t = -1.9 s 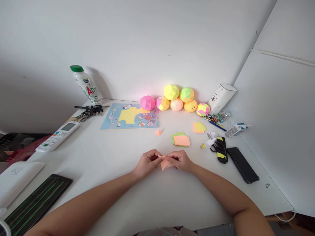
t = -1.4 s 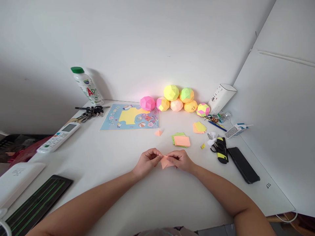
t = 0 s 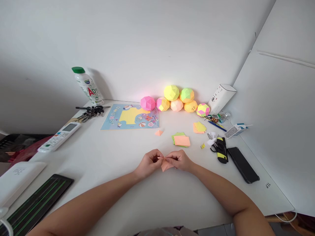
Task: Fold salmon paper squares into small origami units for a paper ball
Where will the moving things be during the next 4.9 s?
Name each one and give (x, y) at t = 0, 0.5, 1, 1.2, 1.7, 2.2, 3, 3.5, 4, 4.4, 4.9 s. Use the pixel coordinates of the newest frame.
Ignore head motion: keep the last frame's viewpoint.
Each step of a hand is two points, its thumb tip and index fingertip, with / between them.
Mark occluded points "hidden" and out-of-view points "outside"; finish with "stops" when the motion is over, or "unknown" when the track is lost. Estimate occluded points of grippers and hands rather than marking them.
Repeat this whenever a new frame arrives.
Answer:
folded salmon paper: (166, 165) (165, 162) (166, 163) (165, 163) (165, 165) (164, 160) (164, 157) stops
left hand: (163, 159)/(161, 161) (160, 156)/(157, 158) (164, 156)/(161, 159) (164, 156)/(161, 159) (165, 160)/(163, 161) (162, 156)/(159, 158) (157, 147)/(159, 151) (162, 153)/(161, 149) (162, 156)/(160, 153) (165, 160)/(166, 154) (162, 153)/(163, 152)
right hand: (167, 160)/(165, 162) (169, 157)/(169, 161) (168, 158)/(169, 161) (167, 158)/(167, 160) (168, 160)/(168, 162) (173, 156)/(175, 157) (170, 154)/(171, 157) (171, 152)/(170, 154) (170, 155)/(169, 155) (171, 156)/(168, 155) (172, 152)/(171, 152)

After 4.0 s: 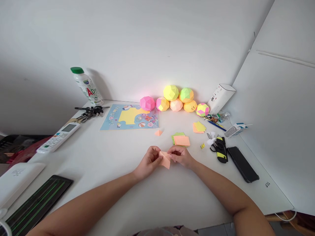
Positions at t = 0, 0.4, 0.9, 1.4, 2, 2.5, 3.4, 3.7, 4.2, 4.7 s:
folded salmon paper: (165, 160) (165, 159) (165, 158) (160, 153) (162, 154) (163, 152) (162, 152) (163, 154) (166, 157) (166, 159)
left hand: (162, 156)/(160, 153) (165, 160)/(166, 154) (162, 153)/(163, 152) (157, 150)/(158, 150) (157, 151)/(161, 152) (158, 150)/(161, 151) (158, 150)/(160, 151) (160, 151)/(161, 153) (164, 154)/(165, 153) (164, 157)/(167, 152)
right hand: (170, 155)/(169, 155) (170, 155)/(168, 155) (172, 152)/(170, 152) (172, 152)/(171, 151) (176, 152)/(176, 151) (177, 150)/(176, 150) (176, 152)/(176, 155) (172, 153)/(172, 150) (171, 155)/(171, 153) (170, 156)/(168, 155)

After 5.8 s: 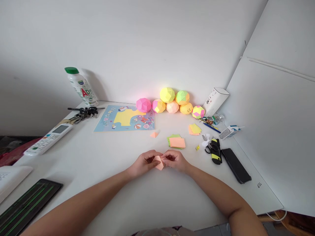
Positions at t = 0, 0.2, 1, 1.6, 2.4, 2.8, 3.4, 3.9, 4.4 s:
left hand: (160, 160)/(164, 159) (159, 161)/(163, 158) (158, 158)/(160, 154) (160, 158)/(160, 161) (160, 161)/(164, 161) (160, 161)/(164, 164) (160, 161)/(162, 166) (160, 161)/(162, 166) (159, 161)/(164, 163)

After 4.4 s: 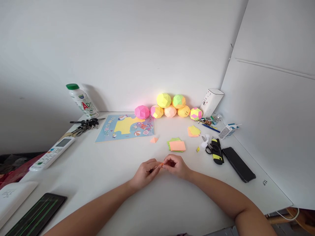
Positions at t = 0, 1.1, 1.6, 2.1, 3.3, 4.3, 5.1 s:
left hand: (160, 166)/(165, 167) (159, 165)/(164, 162) (159, 163)/(164, 162) (159, 163)/(164, 162) (162, 164)/(155, 176) (160, 164)/(156, 176) (159, 164)/(160, 171)

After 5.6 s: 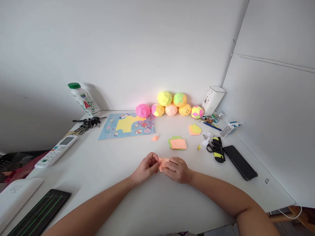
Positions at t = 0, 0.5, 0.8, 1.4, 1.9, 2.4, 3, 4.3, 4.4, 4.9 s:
left hand: (160, 162)/(157, 162) (158, 159)/(163, 161) (161, 160)/(161, 165) (160, 162)/(161, 152) (160, 163)/(162, 153) (161, 162)/(163, 157) (161, 163)/(164, 158) (162, 162)/(163, 160) (161, 161)/(163, 159) (161, 162)/(164, 163)
right hand: (164, 169)/(164, 173) (165, 163)/(166, 165) (166, 161)/(165, 161) (167, 160)/(163, 155) (166, 160)/(163, 156) (166, 162)/(163, 158) (165, 162)/(162, 160) stops

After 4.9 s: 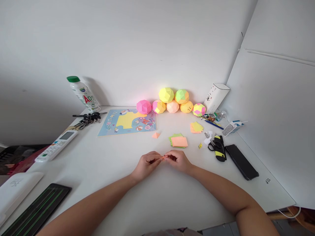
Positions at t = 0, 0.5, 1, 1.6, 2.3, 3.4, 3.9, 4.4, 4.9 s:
right hand: (165, 159)/(164, 159) (166, 158)/(165, 154) (166, 158)/(166, 160) (165, 157)/(164, 156) (165, 157)/(164, 160) (164, 158)/(164, 160) (165, 158)/(164, 158) (165, 158)/(164, 160) (165, 162)/(168, 164)

